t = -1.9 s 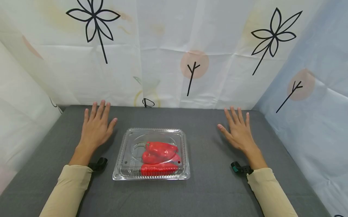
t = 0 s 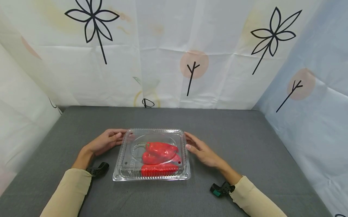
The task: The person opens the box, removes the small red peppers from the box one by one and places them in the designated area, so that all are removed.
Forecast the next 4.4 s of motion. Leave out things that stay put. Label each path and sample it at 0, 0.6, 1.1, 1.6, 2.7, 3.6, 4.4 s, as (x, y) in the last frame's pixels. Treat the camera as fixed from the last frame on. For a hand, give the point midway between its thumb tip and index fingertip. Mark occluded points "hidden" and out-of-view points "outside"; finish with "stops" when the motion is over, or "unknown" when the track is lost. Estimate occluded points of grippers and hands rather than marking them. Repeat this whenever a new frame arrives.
clear plastic clamshell box: (153, 155) (153, 155) (153, 155) (153, 155) (152, 155) (152, 151) (151, 148)
right hand: (184, 140) (183, 142) (182, 142) (182, 142) (182, 142) (184, 138) (179, 152)

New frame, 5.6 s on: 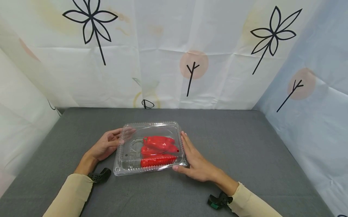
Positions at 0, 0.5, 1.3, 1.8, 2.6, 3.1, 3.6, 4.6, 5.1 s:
left hand: (126, 136) (126, 136) (126, 136) (126, 137) (129, 140) (130, 141) (130, 141) stops
right hand: (177, 151) (178, 149) (178, 149) (179, 147) (186, 136) (187, 122) (186, 118) (184, 121) (184, 123)

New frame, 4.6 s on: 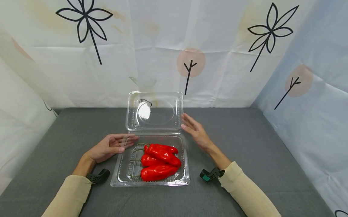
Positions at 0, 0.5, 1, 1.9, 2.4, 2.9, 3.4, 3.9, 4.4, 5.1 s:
red pepper: (163, 155) (163, 155) (163, 155) (163, 155) (163, 155) (163, 155) (163, 155) (162, 153) (162, 154) (166, 147)
right hand: (182, 119) (181, 122) (181, 124) (183, 123) (176, 130) (161, 148) (159, 152) (158, 154) (158, 155) (161, 147)

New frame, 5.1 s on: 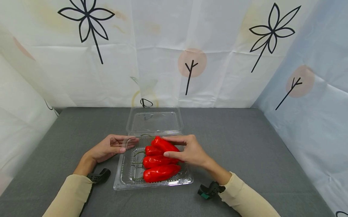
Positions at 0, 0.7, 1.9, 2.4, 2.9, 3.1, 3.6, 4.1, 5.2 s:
red pepper: (167, 146) (187, 128) (201, 126) (202, 128) (199, 128) (199, 128) stops
right hand: (162, 147) (184, 125) (199, 120) (200, 122) (199, 122) (198, 122) (197, 123) stops

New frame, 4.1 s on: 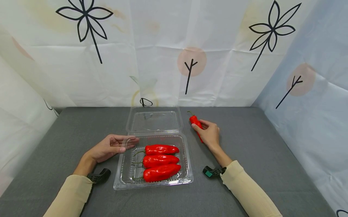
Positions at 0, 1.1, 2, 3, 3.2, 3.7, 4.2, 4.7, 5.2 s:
right hand: (196, 123) (195, 124) (195, 124) (196, 123) (197, 121) (190, 121) (179, 129) (168, 140) (158, 158)

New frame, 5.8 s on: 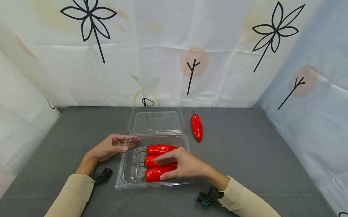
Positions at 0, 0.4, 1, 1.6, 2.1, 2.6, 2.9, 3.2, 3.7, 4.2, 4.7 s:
red pepper: (160, 172) (160, 172) (160, 173) (161, 174) (161, 175) (160, 172) (160, 165) (161, 160) (164, 155) (165, 153) (172, 144)
right hand: (156, 170) (155, 173) (155, 175) (155, 178) (155, 178) (156, 172) (155, 166) (157, 160) (159, 157) (161, 153) (168, 143)

